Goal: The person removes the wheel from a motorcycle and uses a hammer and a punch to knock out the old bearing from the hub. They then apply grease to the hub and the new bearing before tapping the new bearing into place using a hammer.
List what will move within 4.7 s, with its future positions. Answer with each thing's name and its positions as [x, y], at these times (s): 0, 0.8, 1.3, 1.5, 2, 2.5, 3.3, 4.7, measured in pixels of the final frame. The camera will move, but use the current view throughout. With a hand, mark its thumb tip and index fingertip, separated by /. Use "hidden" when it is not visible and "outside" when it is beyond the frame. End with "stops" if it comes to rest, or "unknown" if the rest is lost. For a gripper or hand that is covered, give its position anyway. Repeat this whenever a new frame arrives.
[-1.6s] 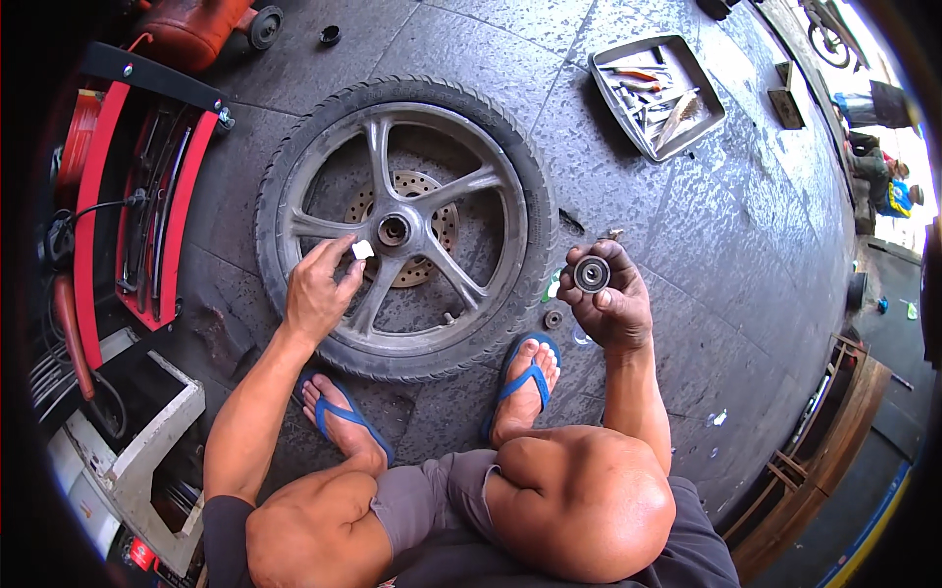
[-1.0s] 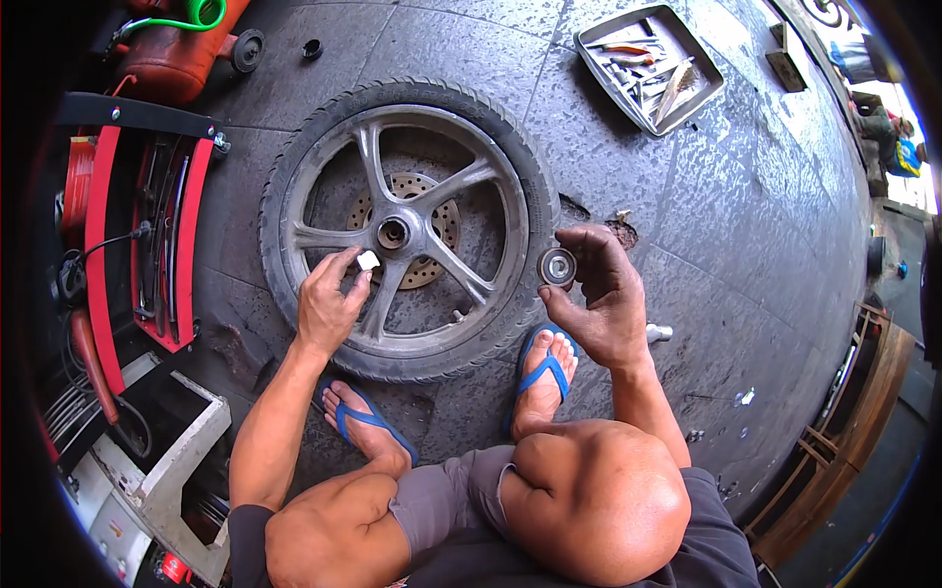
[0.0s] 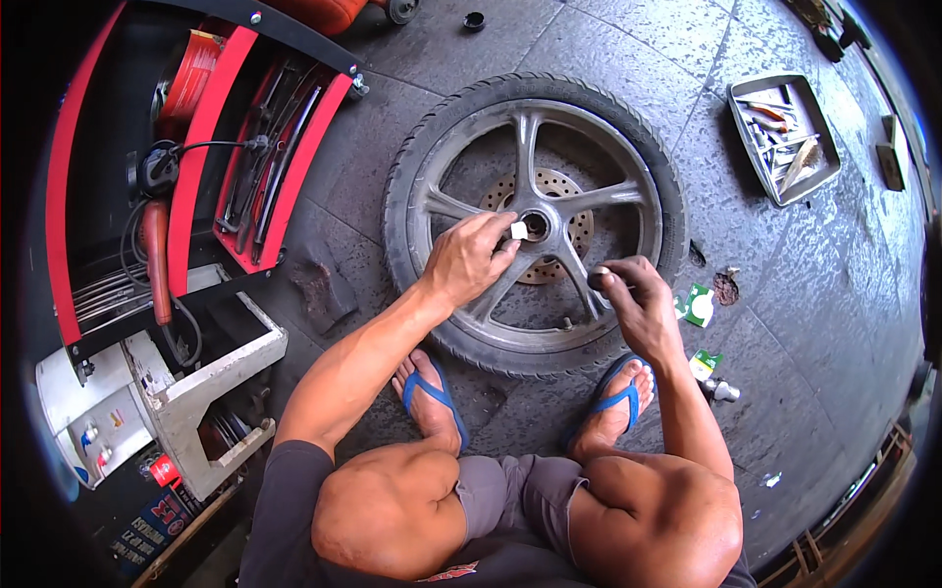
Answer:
round metal ball bearing: [599, 278] [537, 226] [540, 227] [540, 229] [537, 225] [534, 221] [524, 225] [534, 227]
right hand: [610, 271]/[607, 262] [549, 222]/[557, 214] [546, 232]/[555, 212] [545, 241]/[548, 214] [555, 253]/[551, 222] [542, 236]/[544, 215] [542, 233]/[547, 214] [544, 213]/[547, 207]

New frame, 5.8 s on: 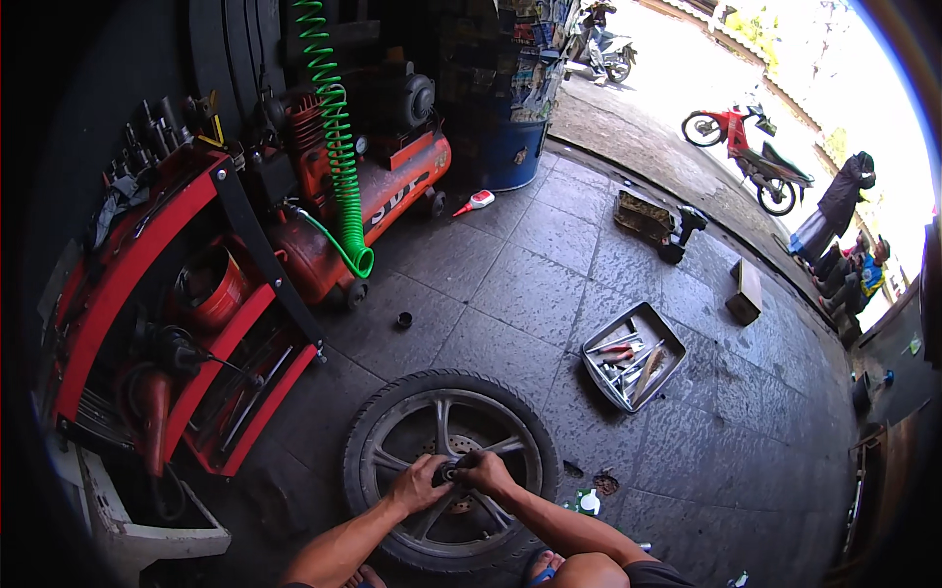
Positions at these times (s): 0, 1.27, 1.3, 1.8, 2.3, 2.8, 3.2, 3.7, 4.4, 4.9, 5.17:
ball-peen hammer: hidden hidden hidden hidden hidden hidden [578, 497] [468, 472] stops
right hand: [456, 468]/[462, 462] [554, 490]/[555, 487] [555, 497]/[559, 492] [638, 531]/[658, 534] [635, 527]/[650, 534] [596, 565]/[628, 555] [562, 516]/[581, 494] [469, 496]/[478, 467] [462, 496]/[470, 468] [463, 496]/[470, 468] [471, 498]/[476, 470]

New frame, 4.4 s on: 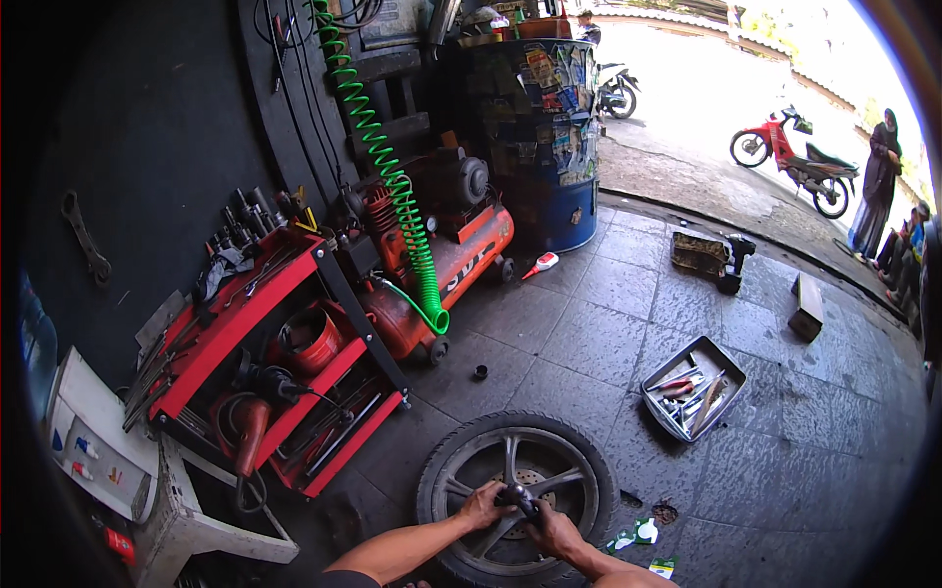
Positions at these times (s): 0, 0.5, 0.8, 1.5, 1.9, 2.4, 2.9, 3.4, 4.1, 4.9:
ball-peen hammer: [527, 506] [528, 504] [528, 504] [535, 505] [538, 498] [535, 502] [539, 497] [533, 495] [569, 476] [530, 459]
long steel punch rod: hidden hidden hidden [370, 562] [370, 562] [373, 558] [363, 556] [346, 498] [469, 479] [487, 481]
left hand: [519, 504]/[509, 487] [515, 504]/[507, 486] [515, 509]/[510, 490] [377, 536]/[376, 538] [386, 573]/[383, 576] [397, 582]/[387, 585] [381, 578]/[375, 580] [371, 514]/[371, 510] [498, 475]/[493, 467] [513, 484]/[513, 472]
right hand: [525, 523]/[535, 499] [525, 522]/[535, 498] [532, 525]/[539, 499] [537, 524]/[541, 501] [538, 519]/[543, 495] [537, 519]/[543, 495] [539, 517]/[546, 496] [533, 514]/[541, 493] [568, 505]/[578, 475] [533, 497]/[537, 454]

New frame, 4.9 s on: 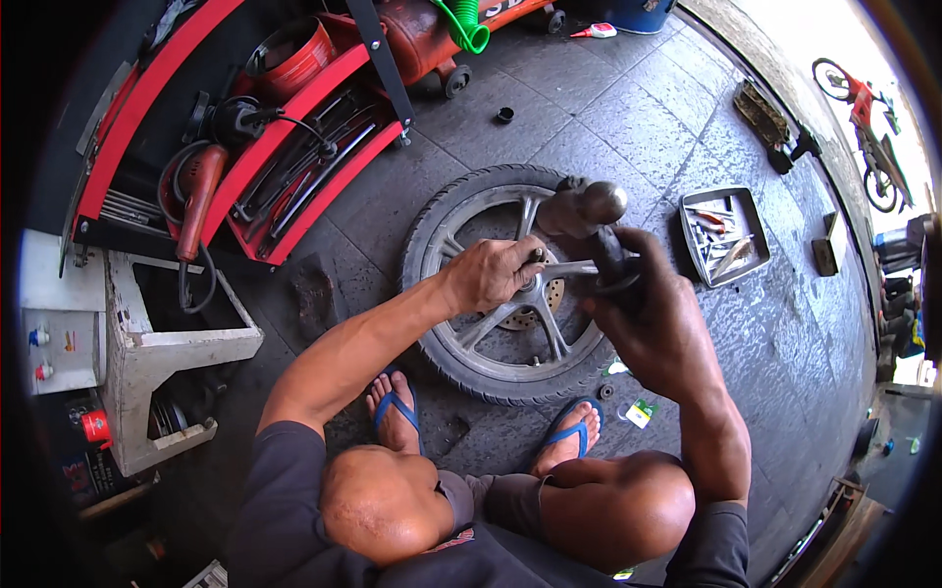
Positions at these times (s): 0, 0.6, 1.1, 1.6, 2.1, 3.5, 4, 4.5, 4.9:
ball-peen hammer: [603, 240] [650, 256] [654, 220] [597, 237] [626, 234] [656, 263] [665, 260] [633, 225] [592, 239]
long steel punch rod: [537, 257] [549, 258] [555, 249] [551, 256] [547, 262] [538, 260] [541, 262] [532, 252] [543, 264]
right hand: [595, 297]/[614, 235] [616, 318]/[652, 234] [632, 294]/[657, 213] [593, 293]/[609, 238] [613, 319]/[635, 217] [630, 323]/[660, 248] [635, 326]/[668, 248] [615, 292]/[635, 222] [595, 297]/[609, 232]

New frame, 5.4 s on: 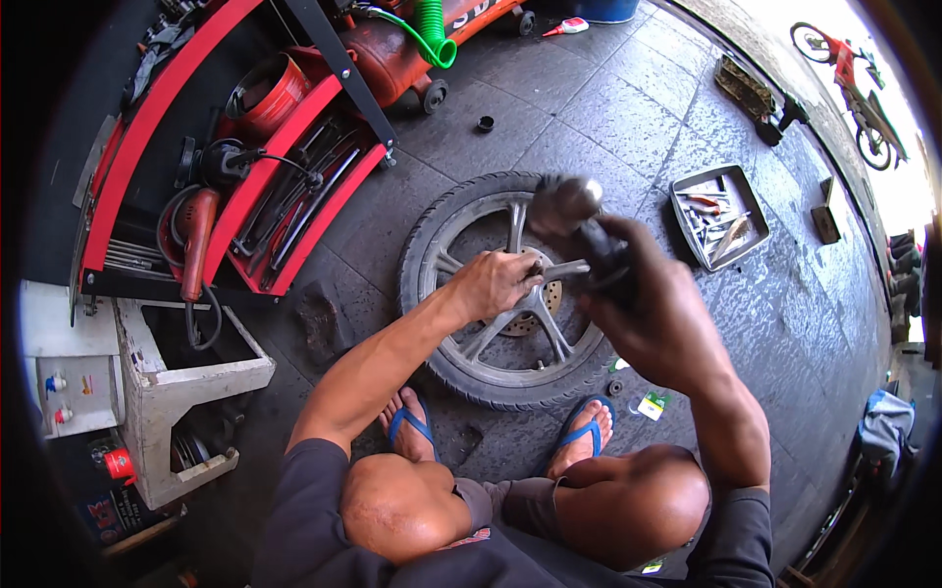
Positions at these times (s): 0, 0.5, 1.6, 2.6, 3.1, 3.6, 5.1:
ball-peen hammer: [587, 232] [568, 258] [574, 261] [571, 265] [564, 259] [590, 253] [573, 248]
right hand: [593, 295]/[601, 228] [585, 310]/[592, 251] [592, 314]/[595, 260] [587, 307]/[588, 250] [588, 303]/[591, 240] [601, 300]/[605, 244] [588, 298]/[592, 232]

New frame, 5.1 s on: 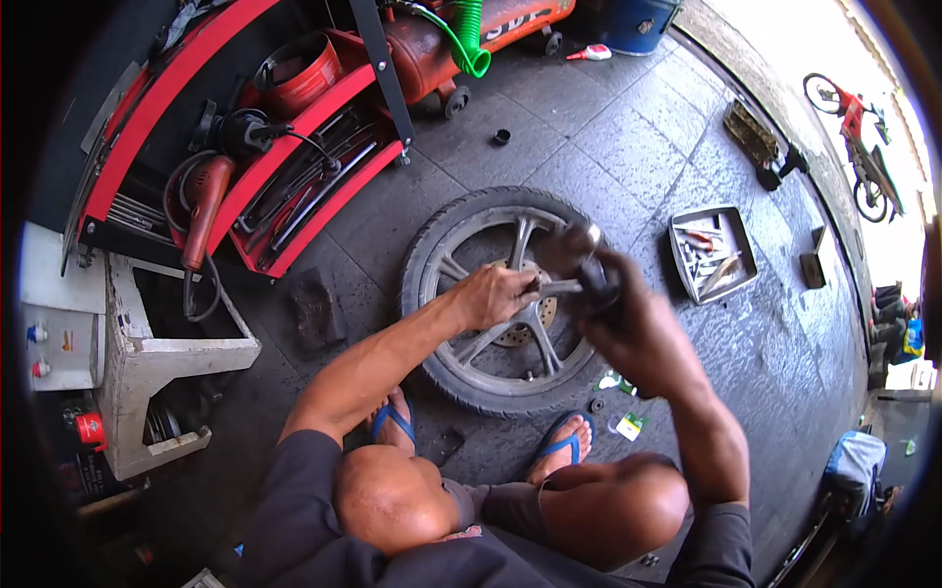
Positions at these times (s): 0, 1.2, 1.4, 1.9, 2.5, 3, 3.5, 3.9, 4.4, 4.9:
ball-peen hammer: [584, 266] [723, 223] [634, 272] [628, 263] [592, 278] [581, 269] [596, 267] [587, 277] stops
left hand: [537, 292]/[532, 283] [538, 288]/[527, 281] [541, 288]/[531, 279] [530, 284]/[529, 273] [544, 278]/[538, 268] [546, 282]/[540, 272] [544, 289]/[540, 278] [544, 286]/[540, 272] [552, 278]/[548, 269] [540, 279]/[536, 267]
right hand: [593, 314]/[603, 253] [643, 299]/[692, 200] [614, 326]/[640, 253] [610, 318]/[636, 249] [606, 324]/[616, 262] [595, 313]/[606, 257] [598, 308]/[613, 249] [605, 319]/[619, 264] [624, 312]/[639, 259] [606, 311]/[622, 255]

